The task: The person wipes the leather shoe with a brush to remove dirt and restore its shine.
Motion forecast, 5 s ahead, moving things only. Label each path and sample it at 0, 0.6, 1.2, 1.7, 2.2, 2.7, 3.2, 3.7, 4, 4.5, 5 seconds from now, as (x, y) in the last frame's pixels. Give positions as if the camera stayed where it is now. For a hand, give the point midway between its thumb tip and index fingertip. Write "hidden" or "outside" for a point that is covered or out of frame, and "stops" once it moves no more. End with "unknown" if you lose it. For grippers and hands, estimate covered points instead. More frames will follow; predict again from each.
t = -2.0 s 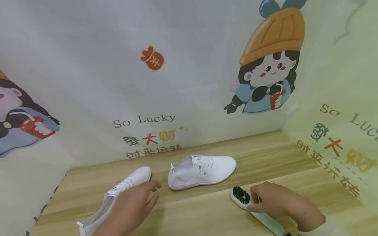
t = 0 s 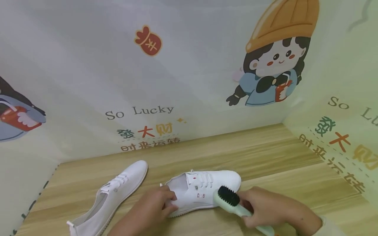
white leather shoe: (201, 191) (201, 197) (199, 210) (199, 212) (198, 207) (200, 205) (203, 198) (199, 213) (197, 215) (197, 215) (206, 197)
light green shoe brush: (237, 206) (234, 201) (226, 195) (222, 191) (214, 189) (197, 200) (193, 208) (204, 203) (208, 200) (208, 201) (197, 208)
left hand: (173, 198) (177, 202) (179, 208) (177, 204) (177, 207) (176, 207) (176, 209) stops
right hand: (236, 208) (228, 201) (220, 197) (217, 192) (210, 187) (193, 194) (188, 204) (198, 198) (203, 195) (203, 196) (193, 203)

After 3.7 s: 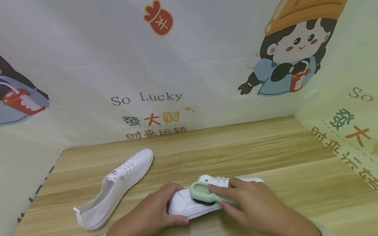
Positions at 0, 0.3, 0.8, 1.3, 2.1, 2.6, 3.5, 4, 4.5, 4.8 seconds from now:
white leather shoe: (208, 205) (205, 207) (206, 207) (215, 189) (216, 188) (215, 185) (215, 184) (215, 188) (216, 185) (215, 181)
light green shoe brush: (214, 196) (218, 193) (218, 194) (207, 200) (207, 199) (211, 198) (210, 197) (200, 199) (210, 197) (216, 193)
right hand: (207, 190) (212, 187) (212, 188) (201, 195) (202, 195) (204, 193) (205, 192) (197, 194) (205, 192) (209, 188)

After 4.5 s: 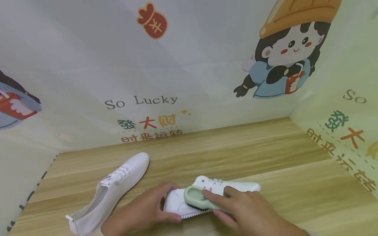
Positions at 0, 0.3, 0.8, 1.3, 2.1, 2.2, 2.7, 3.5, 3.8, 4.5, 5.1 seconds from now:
white leather shoe: (213, 188) (211, 184) (197, 201) (204, 197) (203, 199) (202, 199) (204, 194) (206, 185) (207, 185) (195, 204) (202, 199)
light green shoe brush: (207, 201) (212, 197) (221, 195) (234, 187) (233, 186) (230, 187) (219, 192) (192, 199) (196, 198) (218, 195) (231, 188)
right hand: (201, 196) (206, 192) (214, 188) (229, 180) (228, 180) (224, 182) (213, 185) (185, 191) (190, 191) (211, 188) (223, 182)

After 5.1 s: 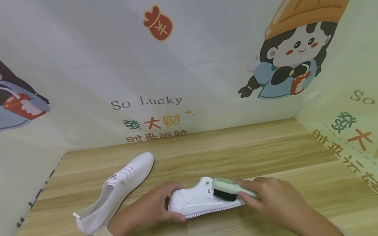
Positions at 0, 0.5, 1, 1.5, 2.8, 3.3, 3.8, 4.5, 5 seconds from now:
white leather shoe: (207, 199) (210, 199) (206, 202) (204, 204) (206, 201) (204, 203) (202, 203) (202, 203) (202, 206)
light green shoe brush: (235, 189) (244, 185) (233, 191) (227, 194) (233, 193) (228, 194) (225, 193) (225, 194) (219, 194)
right hand: (228, 183) (237, 182) (227, 185) (222, 188) (227, 187) (223, 189) (220, 188) (225, 189) (217, 191)

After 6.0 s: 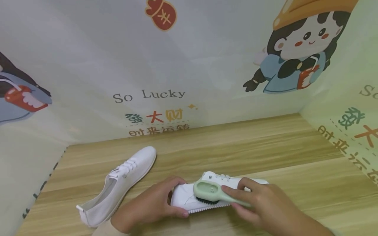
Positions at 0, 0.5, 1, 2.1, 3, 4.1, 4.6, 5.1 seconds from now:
white leather shoe: (217, 181) (203, 198) (202, 199) (217, 180) (218, 186) (202, 200) (203, 202) (220, 187)
light green shoe brush: (219, 194) (229, 191) (226, 191) (220, 193) (206, 198) (224, 191) (221, 191) (210, 200)
right hand: (218, 190) (229, 187) (227, 187) (220, 189) (207, 195) (226, 187) (219, 188) (211, 199)

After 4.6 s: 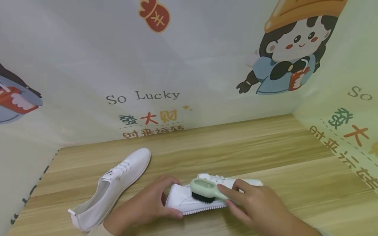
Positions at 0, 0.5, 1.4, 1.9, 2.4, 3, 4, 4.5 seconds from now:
white leather shoe: (198, 203) (214, 188) (213, 182) (194, 200) (214, 182) (194, 203) (198, 200) (197, 201)
light green shoe brush: (216, 191) (205, 201) (216, 198) (220, 196) (213, 196) (217, 195) (224, 193) (222, 192)
right hand: (213, 188) (205, 200) (217, 195) (220, 193) (213, 193) (217, 192) (225, 190) (222, 189)

